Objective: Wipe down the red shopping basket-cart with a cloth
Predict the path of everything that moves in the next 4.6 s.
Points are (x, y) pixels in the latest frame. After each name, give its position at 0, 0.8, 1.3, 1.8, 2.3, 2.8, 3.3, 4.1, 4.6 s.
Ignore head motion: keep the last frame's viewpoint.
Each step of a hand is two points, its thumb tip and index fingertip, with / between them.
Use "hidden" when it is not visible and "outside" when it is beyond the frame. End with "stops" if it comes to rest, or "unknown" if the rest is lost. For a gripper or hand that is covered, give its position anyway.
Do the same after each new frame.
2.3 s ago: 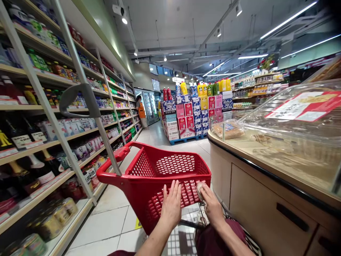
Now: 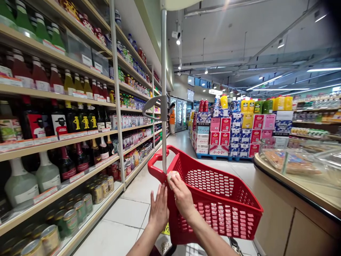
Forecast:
small whitish cloth: (172, 176) (194, 184) (211, 191) (220, 193) (251, 202) (258, 199) (265, 196) (265, 239) (259, 215)
left hand: (162, 208)/(167, 188) (174, 190)/(177, 175) (182, 198)/(183, 182) (199, 206)/(198, 188) (203, 209)/(205, 191) (205, 199)/(204, 185) unknown
right hand: (177, 193)/(169, 184) (198, 189)/(189, 181) (218, 204)/(207, 189) (227, 207)/(214, 194) (257, 216)/(244, 201) unknown

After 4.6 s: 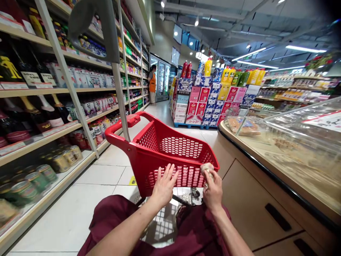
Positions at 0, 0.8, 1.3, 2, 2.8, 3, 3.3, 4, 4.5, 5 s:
small whitish cloth: (207, 169) (188, 174) (178, 178) (164, 177) (136, 151) (133, 175) (131, 167) (163, 153) (176, 156) (185, 156)
left hand: (171, 188)/(179, 174) (170, 190)/(176, 176) (159, 191)/(165, 175) (147, 188)/(151, 172) (124, 185)/(126, 167) (121, 187)/(124, 168) (117, 181)/(118, 163) (147, 164)/(152, 149) (162, 165)/(164, 152) (162, 167)/(165, 153)
right hand: (206, 189)/(201, 176) (191, 185)/(184, 175) (182, 185)/(175, 176) (167, 183)/(160, 174) (140, 170)/(134, 161) (135, 176)/(128, 170) (134, 170)/(127, 165) (168, 162)/(164, 153) (188, 163)/(181, 155) (188, 167)/(181, 154)

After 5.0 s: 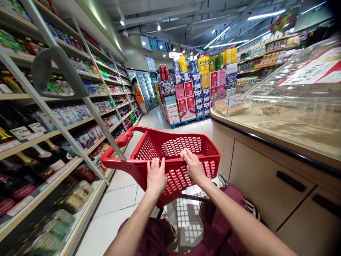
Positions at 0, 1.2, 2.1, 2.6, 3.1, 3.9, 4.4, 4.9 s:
small whitish cloth: (184, 154) (200, 153) (192, 153) (195, 152) (178, 156) (161, 156) (158, 157) (138, 157)
left hand: (165, 173)/(164, 158) (166, 177)/(165, 160) (166, 179)/(166, 161) (165, 179)/(165, 162) (163, 179)/(163, 162) (146, 180)/(145, 163) (138, 179)/(139, 163) (122, 176)/(120, 158)
right hand: (190, 164)/(179, 153) (208, 167)/(199, 153) (201, 168)/(191, 153) (197, 168)/(188, 152) (191, 170)/(180, 155) (168, 168)/(160, 157) (161, 168)/(153, 157) (148, 169)/(139, 162)

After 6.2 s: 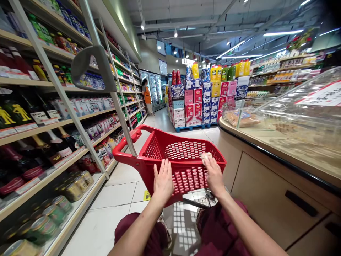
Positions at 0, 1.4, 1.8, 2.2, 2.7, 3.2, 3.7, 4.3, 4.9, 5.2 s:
small whitish cloth: (206, 157) (196, 158) (194, 158) (185, 158) (192, 157) (157, 158) (135, 156) (117, 140) (112, 117) (121, 140)
right hand: (206, 171)/(197, 157) (208, 173)/(198, 161) (204, 172)/(194, 161) (197, 173)/(187, 160) (192, 170)/(185, 157) (169, 173)/(157, 159) (136, 174)/(127, 166) (127, 150)/(113, 145) (128, 139)/(111, 134) (133, 154)/(118, 151)

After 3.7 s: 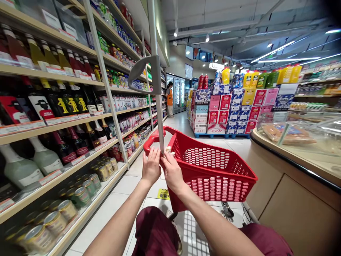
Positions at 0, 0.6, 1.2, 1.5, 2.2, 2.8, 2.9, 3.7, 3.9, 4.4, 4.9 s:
small whitish cloth: (167, 151) (157, 133) (158, 113) (160, 134) (158, 138) (167, 172) (170, 186) (172, 174) (176, 169) (188, 159) (209, 175)
left hand: (157, 164)/(160, 150) (152, 167)/(156, 152) (152, 169)/(154, 151) (153, 169)/(154, 151) (153, 169)/(154, 152) (152, 169)/(154, 151) (152, 169)/(155, 151) (155, 167)/(155, 151) (159, 170)/(160, 153) (175, 179)/(179, 162) (193, 187)/(199, 171)
right hand: (167, 167)/(160, 158) (164, 144)/(154, 138) (167, 134)/(155, 127) (168, 148)/(156, 144) (167, 149)/(155, 142) (173, 187)/(164, 180) (175, 194)/(166, 189) (176, 187)/(169, 180) (182, 185)/(175, 177) (194, 179)/(187, 170) (213, 188)/(205, 178)

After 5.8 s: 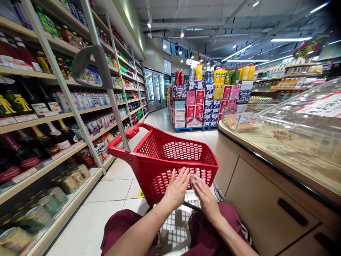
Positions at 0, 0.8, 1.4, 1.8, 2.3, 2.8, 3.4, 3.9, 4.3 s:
small whitish cloth: (194, 178) (209, 168) (189, 178) (178, 177) (169, 170) (157, 159) (142, 173) (125, 155) (134, 149)
left hand: (185, 187)/(191, 173) (192, 187)/(197, 174) (175, 188)/(179, 172) (166, 188)/(170, 172) (155, 189)/(157, 173) (144, 188)/(147, 171) (130, 190)/(131, 172) (121, 192)/(122, 172) (124, 175)/(124, 157)
right hand: (200, 188)/(192, 179) (215, 185)/(208, 175) (195, 187)/(186, 178) (183, 185)/(175, 176) (177, 182)/(168, 174) (163, 177)/(155, 169) (147, 181)/(138, 174) (133, 173)/(123, 166) (136, 166)/(129, 157)

